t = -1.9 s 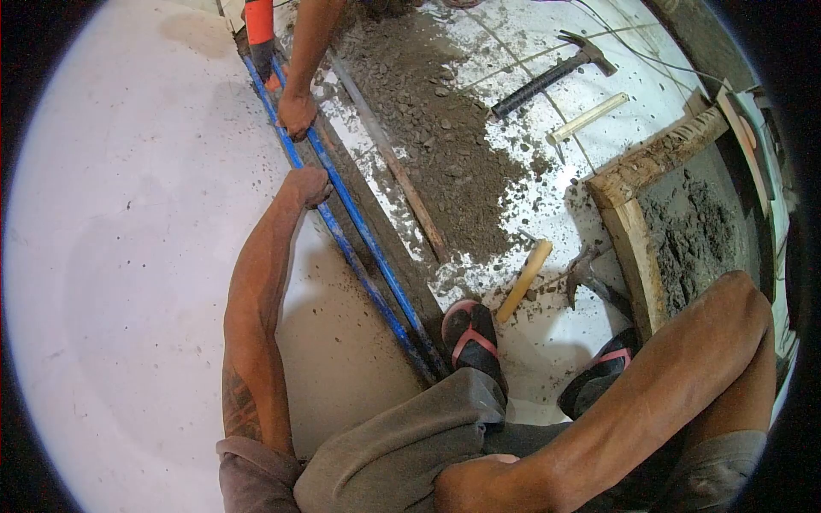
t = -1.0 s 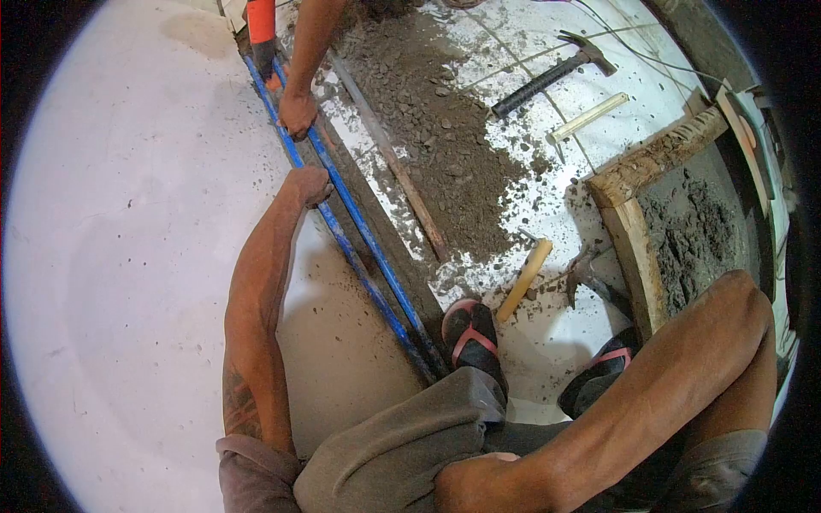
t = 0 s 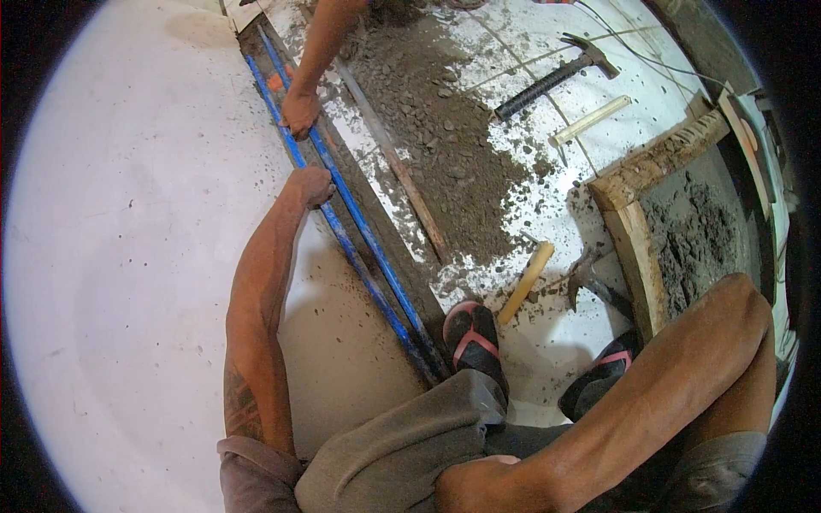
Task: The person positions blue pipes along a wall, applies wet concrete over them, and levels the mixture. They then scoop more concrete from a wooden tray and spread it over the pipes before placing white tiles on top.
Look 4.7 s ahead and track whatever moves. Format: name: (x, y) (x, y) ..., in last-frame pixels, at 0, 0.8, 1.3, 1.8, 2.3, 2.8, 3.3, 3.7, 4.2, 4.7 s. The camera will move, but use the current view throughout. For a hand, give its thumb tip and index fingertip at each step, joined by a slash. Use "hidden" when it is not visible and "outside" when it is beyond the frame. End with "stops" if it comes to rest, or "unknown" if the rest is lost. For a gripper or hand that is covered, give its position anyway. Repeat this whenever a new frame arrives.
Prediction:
rusty grey pipe: (389, 154) (389, 154) (389, 154) (389, 154) (389, 154) (306, 160) (315, 168) (308, 174) stops
left hand: (331, 188)/(320, 188) (331, 190)/(319, 190) (331, 188)/(319, 188) (332, 189)/(319, 188) (329, 189)/(319, 189) (328, 190)/(319, 187) (325, 195)/(319, 188) (293, 151)/(285, 149) (315, 188)/(313, 181) (318, 186)/(318, 173)
right hand: outside/(479, 511) (481, 512)/(483, 498) (479, 507)/(473, 490) (481, 504)/(470, 484) (457, 470)/(443, 447) (374, 307)/(381, 296) (370, 305)/(381, 294) (373, 307)/(375, 295) stops

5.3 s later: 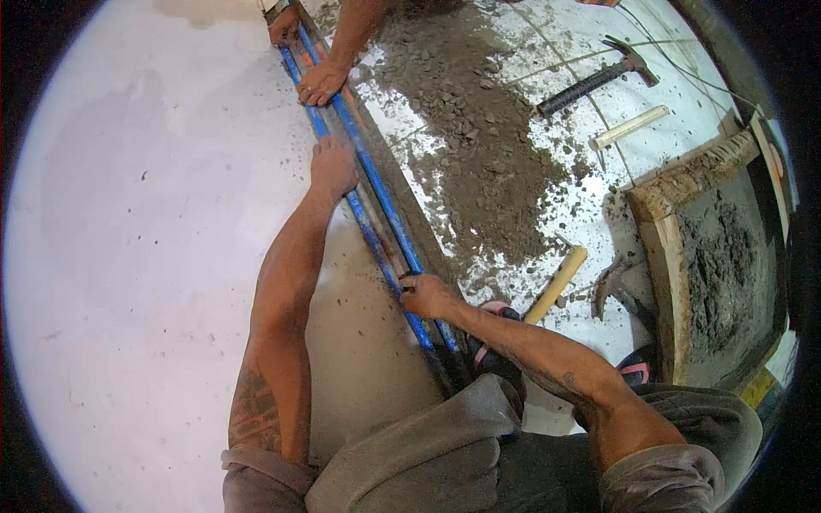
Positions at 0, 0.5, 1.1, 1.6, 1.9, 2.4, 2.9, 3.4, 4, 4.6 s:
blue pipe: (359, 213) (360, 213) (362, 214) (366, 226) stops
rusty grey pipe: (346, 154) (349, 154) (350, 155) (351, 167) (350, 167) (349, 171) (348, 168) (358, 175) (361, 176) (351, 171)
left hand: (348, 168)/(348, 147) (347, 167)/(352, 144) (351, 174)/(350, 162) (357, 199)/(356, 187) (368, 194)/(368, 177) (360, 190)/(361, 179) (365, 186)/(362, 177) (363, 187)/(361, 180) (359, 192)/(356, 186) (353, 180)/(347, 154)
right hand: (403, 298)/(402, 287) (402, 298)/(402, 285) (401, 297)/(400, 285) (396, 300)/(403, 293) (395, 299)/(402, 299) (398, 297)/(402, 291) (420, 292)/(426, 284) (413, 314)/(419, 298) (404, 312)/(415, 291) (411, 315)/(413, 289)

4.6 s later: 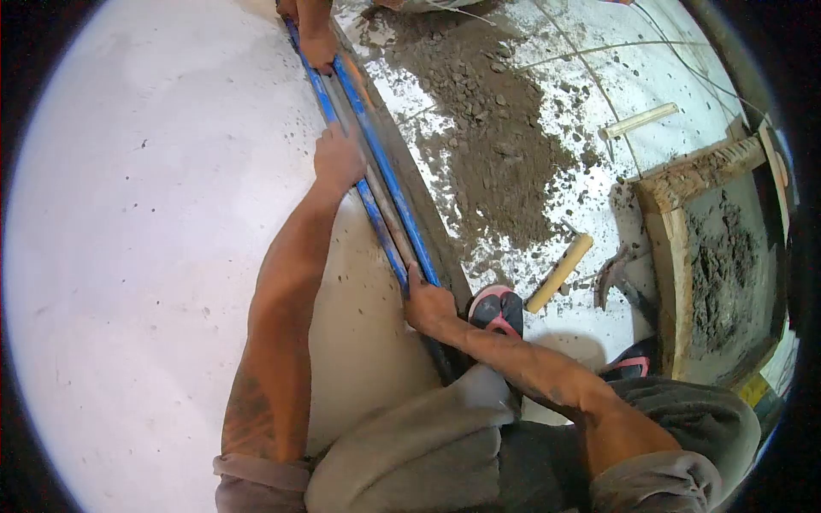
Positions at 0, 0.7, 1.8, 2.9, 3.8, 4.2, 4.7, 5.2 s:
blue pipe: (372, 209) (375, 215) (375, 209) (366, 193) stops
rusty grey pipe: (358, 146) (356, 152) (356, 143) (350, 124) stops
right hand: (412, 296)/(415, 270) (414, 302)/(414, 271) (545, 263)/(524, 238) (594, 295)/(585, 274) (617, 260)/(600, 234) (609, 259)/(591, 233) (597, 266)/(581, 243) (614, 197)/(595, 171)

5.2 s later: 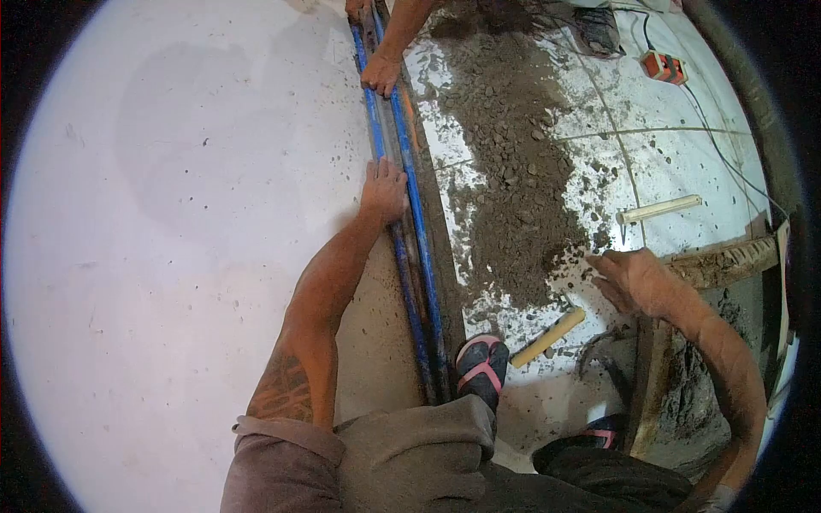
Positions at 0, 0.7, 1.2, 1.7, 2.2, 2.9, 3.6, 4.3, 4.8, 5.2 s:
right hand: (606, 286)/(595, 258) (642, 239)/(635, 215) (648, 238)/(643, 216) (647, 240)/(643, 219) (646, 241)/(642, 221) (653, 233)/(648, 214) (661, 227)/(656, 209) (670, 219)/(666, 205) stops

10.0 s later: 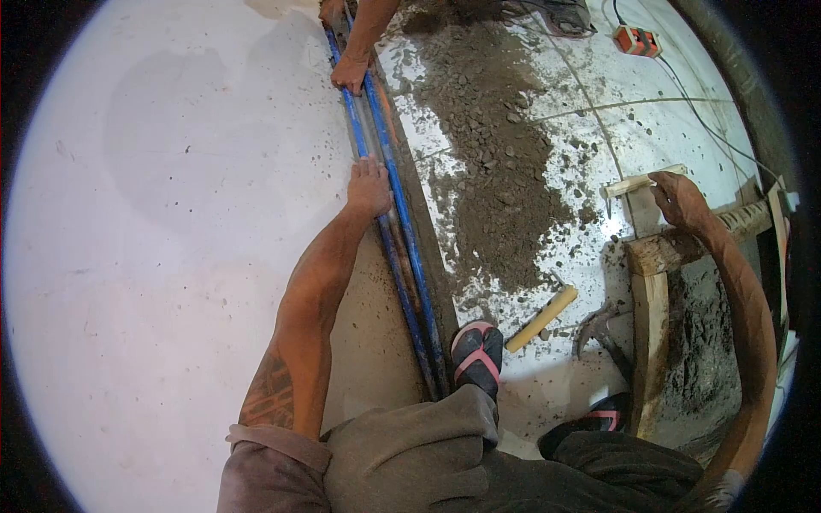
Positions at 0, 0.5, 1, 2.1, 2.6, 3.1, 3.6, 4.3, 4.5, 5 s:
blue pipe: (384, 222) (382, 222) (383, 222) (383, 223) (383, 225) (384, 225) (385, 227) (386, 230) (386, 228) (394, 243)
rusty grey pipe: (377, 155) (376, 155) (377, 155) (376, 157) (376, 157) (374, 157) (373, 152) (438, 138) stops
left hand: (389, 192)/(380, 163) (388, 192)/(379, 164) (389, 192)/(379, 163) (390, 193)/(379, 162) (388, 189)/(379, 161) (379, 179)/(372, 154) (374, 177)/(364, 152) (380, 173)/(371, 159) (383, 184)/(371, 161) (388, 209)/(378, 184)
right hand: (657, 189)/(654, 176) (658, 188)/(654, 176) (659, 189)/(656, 177) (659, 190)/(657, 179) (658, 187)/(654, 173) (656, 189)/(652, 179) (654, 188)/(652, 180) (659, 189)/(655, 176) (664, 192)/(660, 178) (651, 218)/(643, 198)

